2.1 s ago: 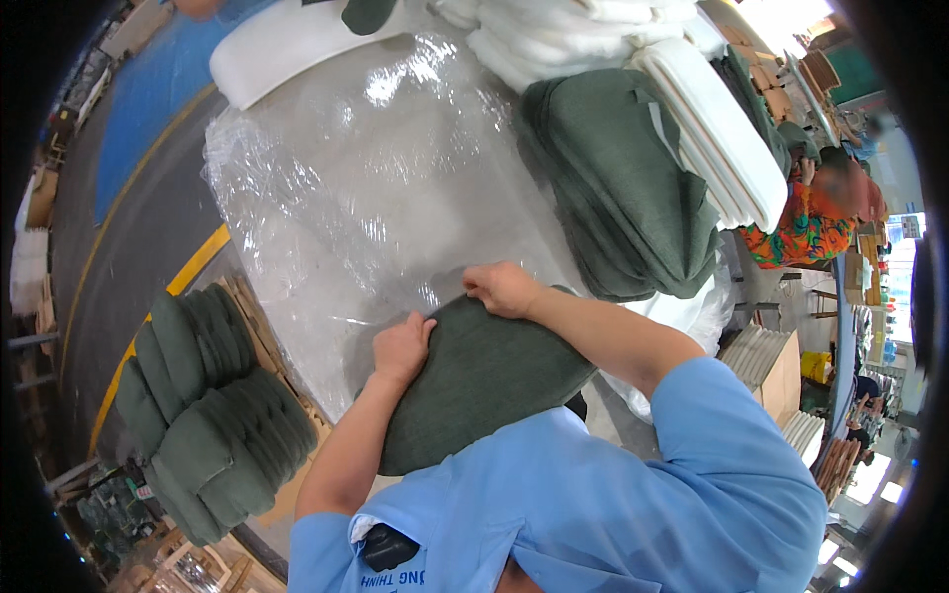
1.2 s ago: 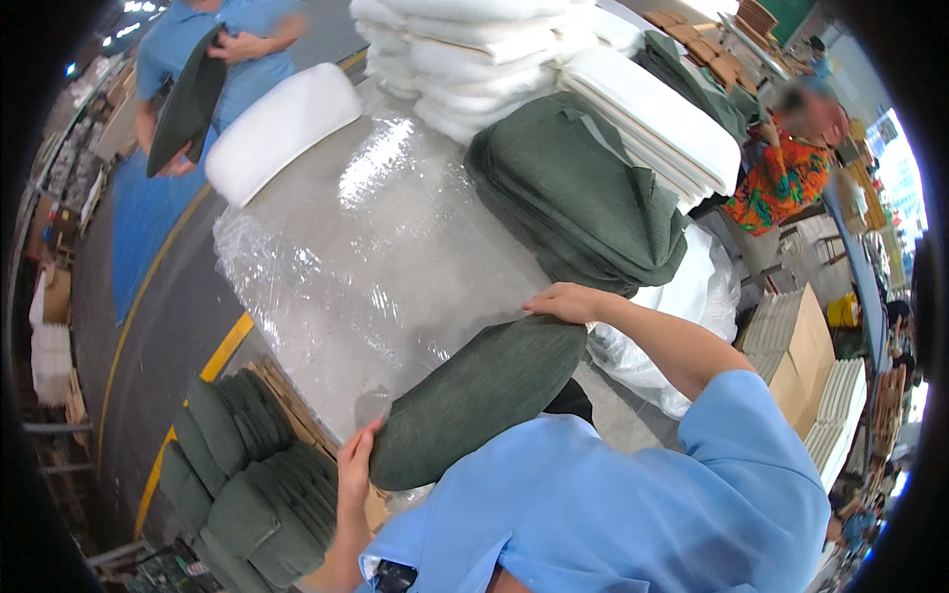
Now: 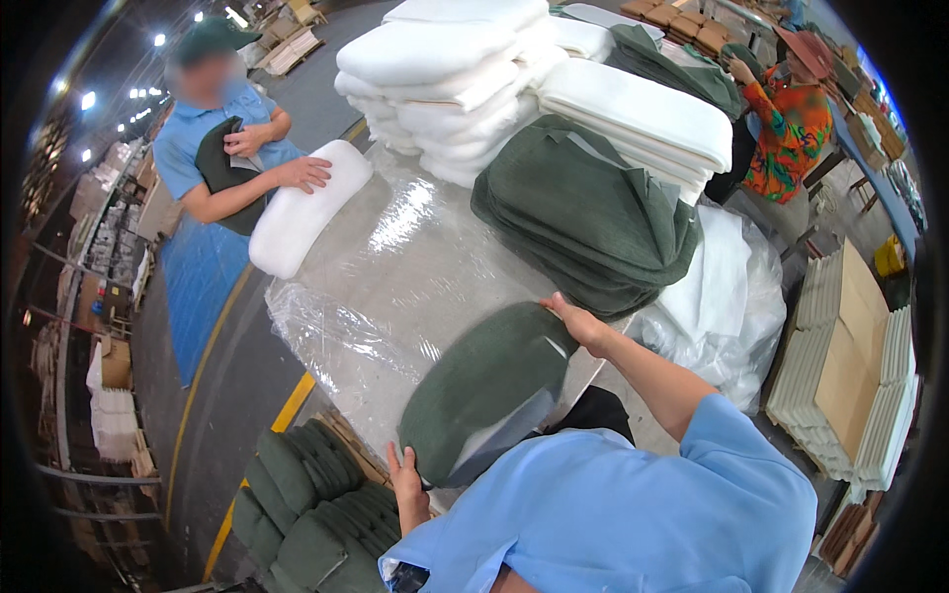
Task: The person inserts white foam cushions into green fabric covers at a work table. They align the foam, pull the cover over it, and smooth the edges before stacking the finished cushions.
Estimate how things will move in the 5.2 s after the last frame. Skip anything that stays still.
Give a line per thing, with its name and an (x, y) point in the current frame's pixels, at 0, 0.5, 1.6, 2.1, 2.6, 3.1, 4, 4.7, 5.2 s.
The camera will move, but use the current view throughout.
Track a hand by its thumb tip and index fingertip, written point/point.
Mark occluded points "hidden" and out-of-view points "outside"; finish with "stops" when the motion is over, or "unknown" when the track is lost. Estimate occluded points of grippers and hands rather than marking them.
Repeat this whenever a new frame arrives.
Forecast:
foam cushion in green fabric cover: (485, 391) (450, 382) (457, 381) (454, 378) (506, 335) (470, 337) (509, 343) (524, 335) (530, 333)
left hand: (401, 445)/(393, 439) (348, 457)/(370, 444) (374, 454)/(379, 438) (350, 429)/(353, 412) (404, 248)/(428, 251) (411, 271)/(439, 264) (475, 287)/(450, 261) (456, 242)/(454, 236) (468, 237)/(467, 242)
right hand: (552, 294)/(533, 310) (543, 284)/(519, 302) (543, 281)/(541, 298) (561, 312)/(561, 324) (566, 364)/(564, 393) (499, 328)/(494, 338) (488, 289)/(496, 250) (474, 235)/(463, 225) (473, 221)/(477, 226)

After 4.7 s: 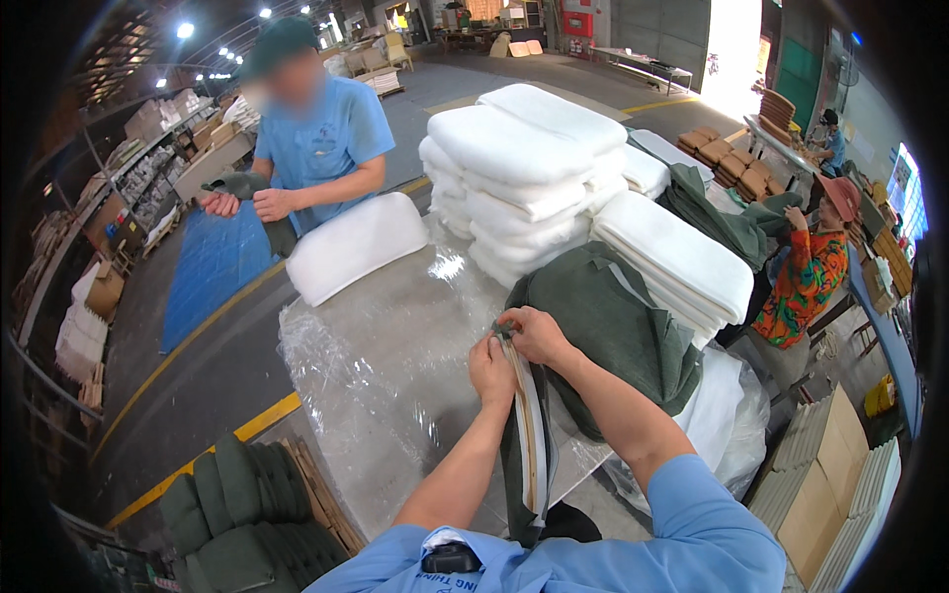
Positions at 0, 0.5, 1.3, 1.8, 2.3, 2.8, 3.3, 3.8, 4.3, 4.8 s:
left hand: (493, 337)/(491, 330) (505, 336)/(503, 340) (495, 303)/(507, 297) (493, 303)/(498, 300) (503, 309)/(494, 294) (493, 301)/(498, 303) (485, 299)/(497, 305) (502, 337)/(523, 349) (514, 380)/(536, 391) (524, 478)/(537, 494)
right hand: (511, 335)/(503, 323) (513, 323)/(515, 328) (510, 289)/(481, 296) (508, 303)/(496, 292) (507, 308)/(511, 290) (507, 347)/(505, 326) (506, 343)/(506, 331) (524, 348)/(522, 351) stops

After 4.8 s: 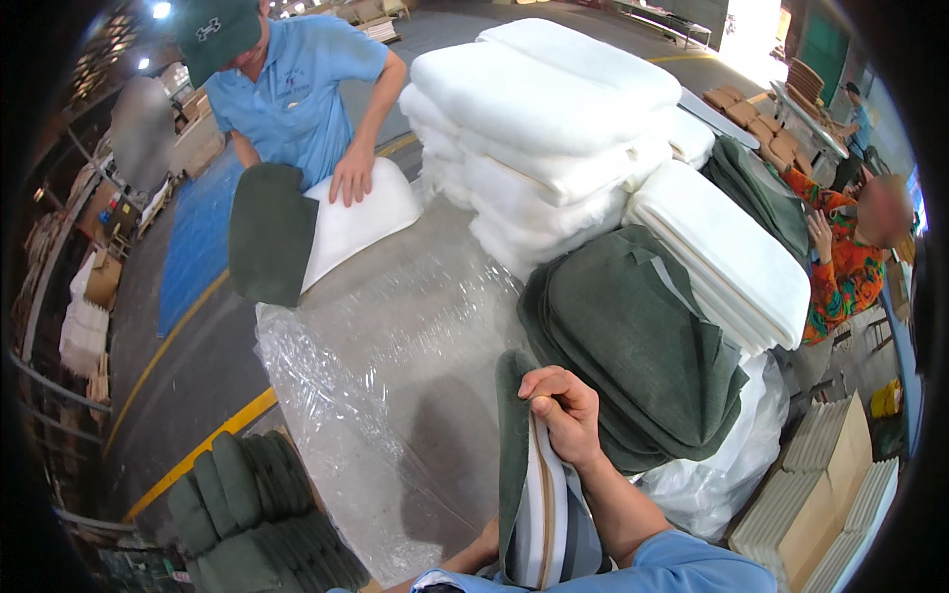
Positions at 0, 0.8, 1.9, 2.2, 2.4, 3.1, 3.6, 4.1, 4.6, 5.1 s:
foam cushion in green fabric cover: (540, 480) (517, 475) (501, 456) (508, 457) (505, 455) (506, 461) (508, 456) (511, 457) (519, 475) (515, 500)
left hand: (532, 509)/(545, 522) (485, 348)/(498, 359) (448, 308)/(469, 316) (457, 307)/(471, 314) (464, 300)/(466, 305) (449, 295)/(465, 311) (462, 315)/(492, 328) (483, 335)/(503, 351) (521, 412)/(530, 408) (539, 525)/(546, 503)
right hand: (533, 401)/(533, 403) (493, 391)/(490, 388) (471, 299)/(443, 295) (473, 304)/(461, 286) (476, 303)/(472, 281) (475, 367)/(476, 352) (486, 361)/(484, 365) (494, 361)/(497, 364) (510, 391)/(515, 392) (486, 417)/(494, 418)

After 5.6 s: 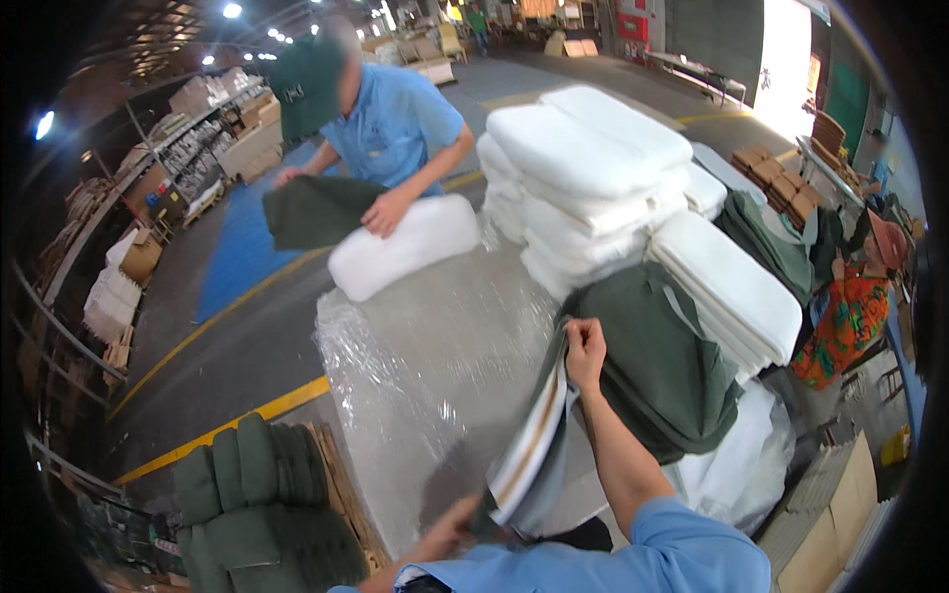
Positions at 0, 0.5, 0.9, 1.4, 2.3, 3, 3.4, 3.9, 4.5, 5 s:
foam cushion in green fabric cover: (534, 442) (508, 428) (495, 453) (507, 458) (495, 452) (497, 446) (501, 446) (480, 448) (477, 440) (459, 441)
left hand: (491, 529)/(502, 489) (395, 473)/(416, 465) (371, 359)/(406, 357) (469, 324)/(497, 343) (478, 339)/(494, 347) (481, 360)/(486, 359) (480, 364)/(482, 364) (462, 434)/(445, 421) (405, 433)/(435, 426) (476, 430)/(499, 436)
right hand: (571, 322)/(572, 329) (592, 313)/(567, 335) (617, 466)/(609, 473) (493, 382)/(501, 348) (485, 366)/(491, 352) (486, 375)/(499, 380) (494, 327)/(485, 337) (490, 373)/(486, 370) (507, 443)/(513, 395) (446, 514)/(477, 438)

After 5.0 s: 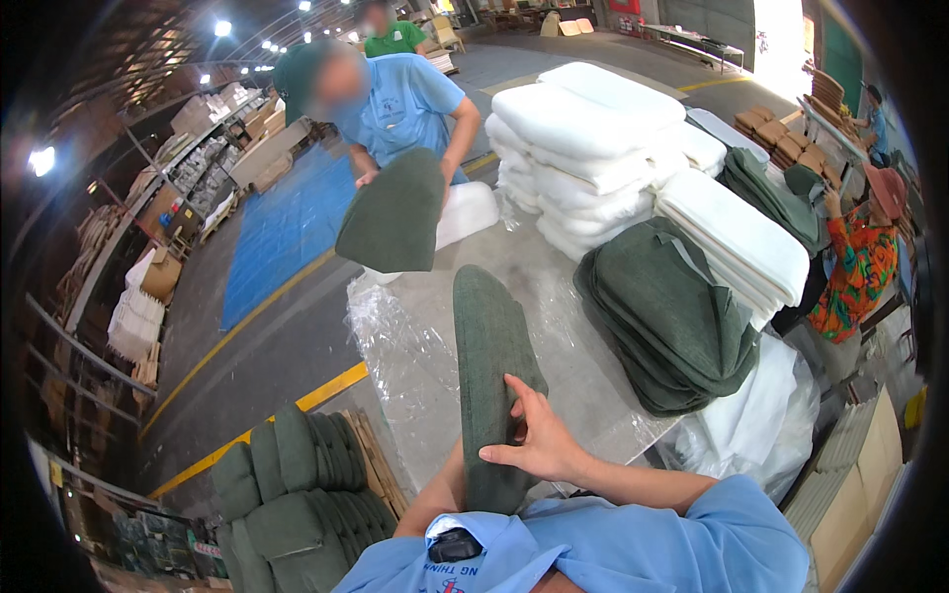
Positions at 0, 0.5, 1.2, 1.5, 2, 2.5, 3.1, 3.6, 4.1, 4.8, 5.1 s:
foam cushion in green fabric cover: (495, 388) (514, 472) (534, 482) (530, 475) (516, 481) (530, 490) (531, 494) (450, 394) (528, 482) (536, 494) (534, 500)
left hand: (510, 381)/(533, 387) (528, 434)/(526, 431) (492, 456)/(483, 466) (490, 450)/(481, 458) (463, 525)/(431, 516) (460, 515)/(437, 529) (446, 497)/(444, 522) (420, 429)/(385, 420) (566, 490)/(560, 461) (506, 458)/(496, 467) (503, 459)/(495, 468)
right hand: (486, 453)/(511, 380) (564, 389)/(562, 380) (536, 426)/(539, 420) (532, 425)/(535, 419) (569, 448)/(591, 416) (566, 431)/(591, 419) (568, 419)/(591, 411) (558, 406)/(544, 414) (608, 419)/(608, 429) (546, 416)/(549, 426) (545, 418)/(549, 426)

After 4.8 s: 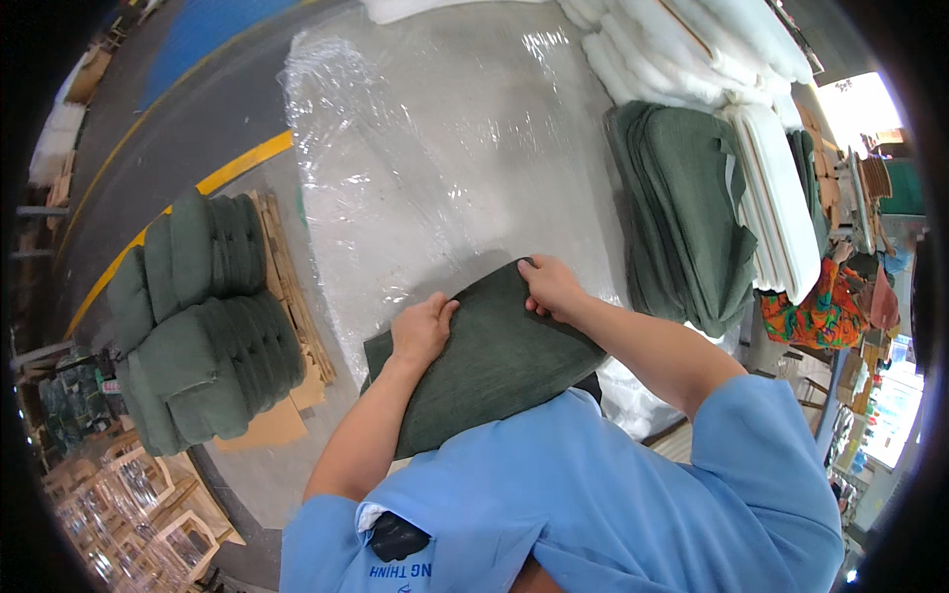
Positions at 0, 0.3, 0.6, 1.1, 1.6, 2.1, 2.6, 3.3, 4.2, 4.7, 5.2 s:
foam cushion in green fabric cover: (483, 359) (479, 364) (469, 350) (447, 340) (450, 342) (442, 330) (380, 444) (188, 433) (209, 387) (195, 414) (195, 414)
left hand: (455, 302)/(438, 309) (450, 301)/(436, 309) (423, 386)/(421, 344) (426, 383)/(400, 352) (400, 390)/(366, 361) (401, 399)/(355, 377) (351, 516)/(352, 484) (336, 553)/(334, 541) (361, 531)/(367, 523) (368, 535)/(374, 527) (385, 541)/(391, 532)
right hand: (520, 262)/(517, 274) (515, 263)/(515, 273) (520, 326)/(500, 280) (476, 364)/(470, 322) (563, 319)/(574, 271) (561, 284)/(532, 238) (451, 379)/(433, 351) (202, 413)/(206, 402) (222, 380)/(207, 357) (242, 432)/(235, 424) (272, 426)/(254, 395)

